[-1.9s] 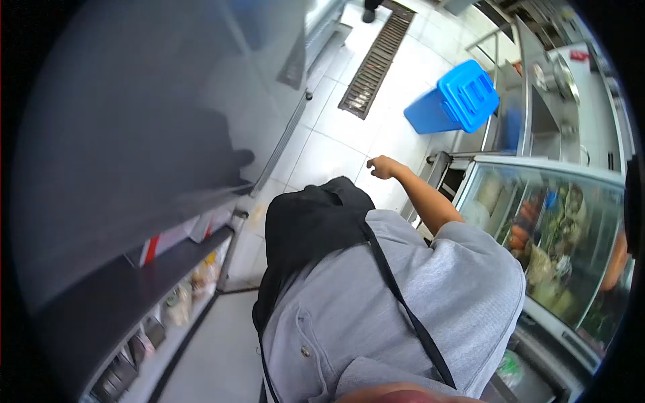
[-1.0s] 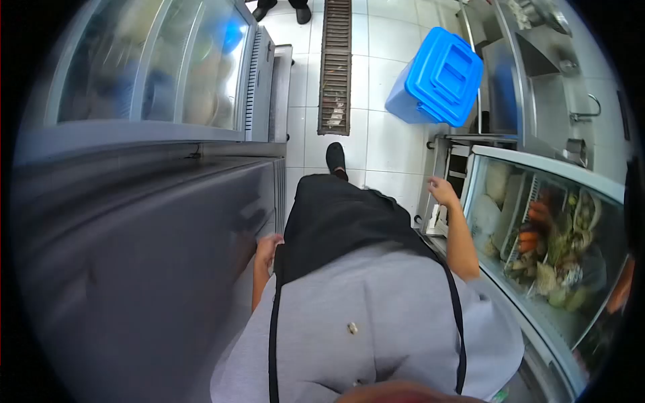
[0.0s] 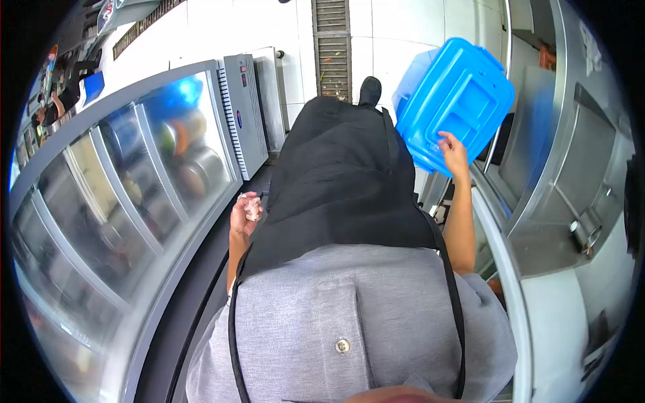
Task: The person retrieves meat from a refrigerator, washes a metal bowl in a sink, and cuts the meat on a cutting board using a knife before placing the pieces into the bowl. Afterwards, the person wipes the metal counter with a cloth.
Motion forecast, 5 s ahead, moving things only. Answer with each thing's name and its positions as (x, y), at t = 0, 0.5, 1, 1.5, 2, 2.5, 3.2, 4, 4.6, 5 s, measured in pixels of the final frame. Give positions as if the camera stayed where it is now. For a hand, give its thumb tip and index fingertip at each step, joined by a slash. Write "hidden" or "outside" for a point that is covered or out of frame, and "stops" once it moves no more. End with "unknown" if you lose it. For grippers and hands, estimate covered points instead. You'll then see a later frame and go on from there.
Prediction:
raw pink meat pieces: (252, 209) (245, 116) (267, 30) (324, 4) outside (345, 23) (392, 23) outside outside outside
left hand: (248, 197)/(253, 193) (240, 107)/(248, 106) (256, 21)/(264, 22) outside outside (332, 13)/(318, 21) (378, 12)/(371, 20) outside outside outside
right hand: (440, 141)/(439, 133) (460, 46)/(456, 43) outside outside outside outside unknown

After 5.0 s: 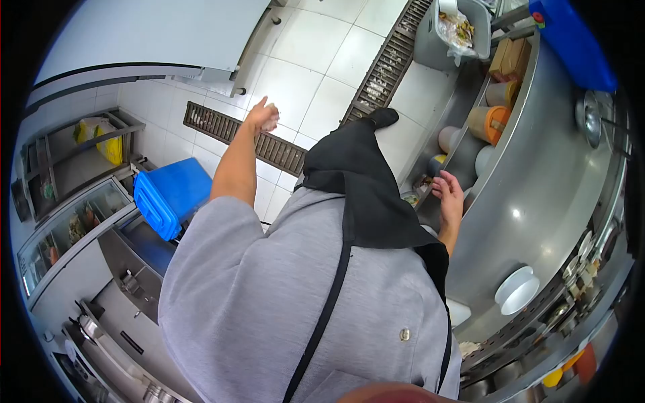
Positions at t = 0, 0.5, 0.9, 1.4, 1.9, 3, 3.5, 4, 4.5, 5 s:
raw pink meat pieces: (270, 122) (237, 108) (118, 175) (229, 124) (279, 152) (423, 97) (474, 254) (435, 277) (423, 315) (408, 338)
small metal bowl: (437, 361) (437, 361) (437, 361) (437, 361) (437, 361) (437, 361) (437, 361) (439, 357) (432, 372) (326, 343)
left hand: (276, 111)/(265, 98) (230, 96)/(225, 92) (107, 171)/(112, 168) (226, 113)/(231, 113) (286, 144)/(287, 145) (439, 104)/(433, 101) (475, 256)/(475, 254) (440, 276)/(443, 272) (427, 315)/(432, 310) (417, 337)/(434, 334)
right hand: (440, 179)/(439, 171) (446, 168)/(447, 155) (444, 167)/(444, 155) (444, 174)/(448, 159) (449, 196)/(454, 183) (430, 288)/(435, 287) (399, 341)/(401, 341) (424, 370)/(420, 371) (428, 391)/(427, 391) (311, 349)/(311, 349)

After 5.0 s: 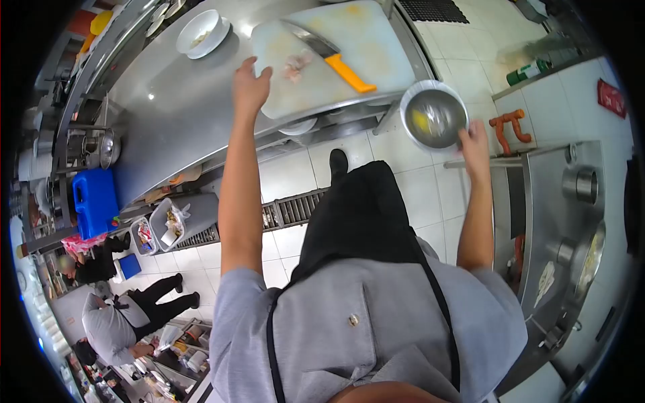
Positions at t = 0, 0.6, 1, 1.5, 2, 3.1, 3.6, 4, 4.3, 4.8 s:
small metal bowl: (434, 116) (498, 313) (494, 360) (519, 356) (546, 340) (556, 319) (556, 325) stops
left hand: (272, 71)/(256, 61) (368, 225)/(365, 219) (520, 291)/(521, 282) (554, 324)/(558, 323) (554, 314)/(555, 313) (557, 301)/(557, 300) (558, 311)/(560, 310) stops
right hand: (459, 129)/(462, 126) (498, 324)/(504, 318) (489, 370)/(490, 370) (514, 368)/(515, 369) (540, 341)/(538, 342) (555, 312)/(554, 310) (553, 307)/(553, 305) (556, 307)/(557, 304) (552, 314)/(554, 311) (554, 317)/(555, 317)

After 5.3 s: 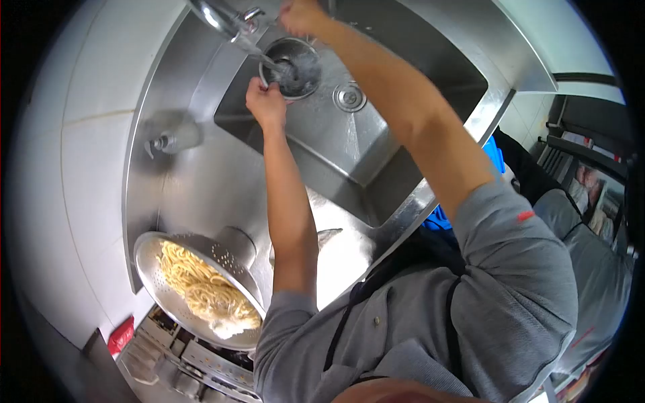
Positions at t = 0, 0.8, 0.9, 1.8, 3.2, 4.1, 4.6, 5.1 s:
small metal bowl: (290, 69) (301, 99) (315, 115) outside outside stops
chef's knife with orange handle: hidden hidden hidden outside outside (341, 390) outside outside
left hand: (274, 85)/(270, 89) (289, 113)/(290, 103) (293, 124)/(295, 114) (341, 367)/(337, 367) outside outside/(337, 402) (338, 396)/(337, 396) (335, 398)/(334, 397)
right hand: (278, 28)/(278, 25) (362, 41)/(359, 35) (411, 78)/(407, 69) (350, 350)/(331, 346) (331, 401)/(326, 398) (350, 370)/(343, 376) (343, 394)/(341, 393) (344, 397)/(340, 398)

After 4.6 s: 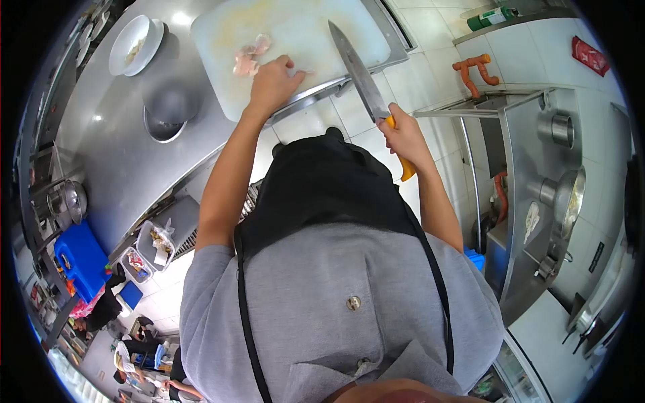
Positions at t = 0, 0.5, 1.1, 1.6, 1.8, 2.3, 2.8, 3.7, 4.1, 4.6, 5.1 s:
chef's knife with orange handle: (375, 104) (344, 95) (337, 99) (336, 92) (337, 100) (336, 103) (330, 106) (330, 111) (331, 103) (340, 101) (347, 105)
left hand: (300, 74)/(292, 69) (297, 61)/(293, 57) (304, 67)/(304, 60) (298, 67)/(299, 63) (299, 67)/(301, 64) (295, 71)/(295, 68) (292, 73)/(291, 70) (283, 76)/(283, 72) (241, 67)/(233, 63) (224, 54)/(217, 45) (245, 49)/(239, 46)
right hand: (380, 126)/(385, 123) (367, 121)/(374, 111) (359, 121)/(361, 111) (363, 117)/(365, 109) (362, 121)/(364, 114) (364, 122)/(364, 116) (357, 125)/(360, 119) (358, 128)/(361, 123) (355, 123)/(359, 118) stops

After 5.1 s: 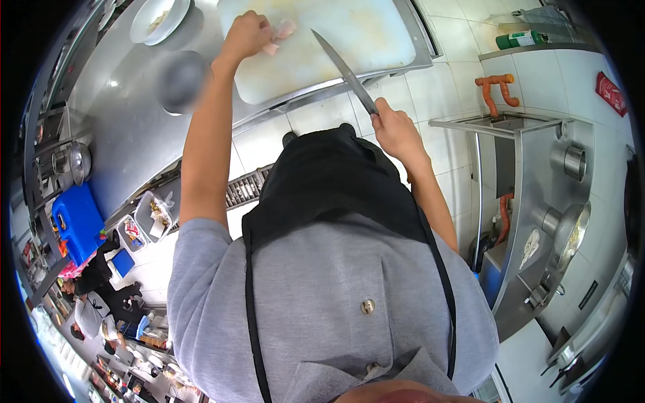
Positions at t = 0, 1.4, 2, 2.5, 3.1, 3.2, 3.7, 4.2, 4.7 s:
raw pink meat pieces: (276, 36) (263, 41) stops
chef's knife with orange handle: (366, 100) (357, 100) (353, 106) (352, 96) (355, 104) (352, 101) (356, 93) (350, 99) (353, 102)
left hand: (270, 31)/(264, 27) (308, 61)/(306, 49) (311, 62)/(312, 54) (307, 63)/(308, 58) (305, 66)/(305, 61) (306, 66)/(306, 61) (304, 69)/(299, 61) (305, 71)/(305, 64) (302, 74)/(300, 67)
right hand: (375, 117)/(380, 113) (369, 121)/(375, 119) (361, 123)/(368, 122) (366, 118)/(369, 112) (373, 125)/(374, 118) (369, 121)/(369, 114) (377, 112)/(376, 106) (367, 117)/(369, 112) (371, 118)/(374, 112)

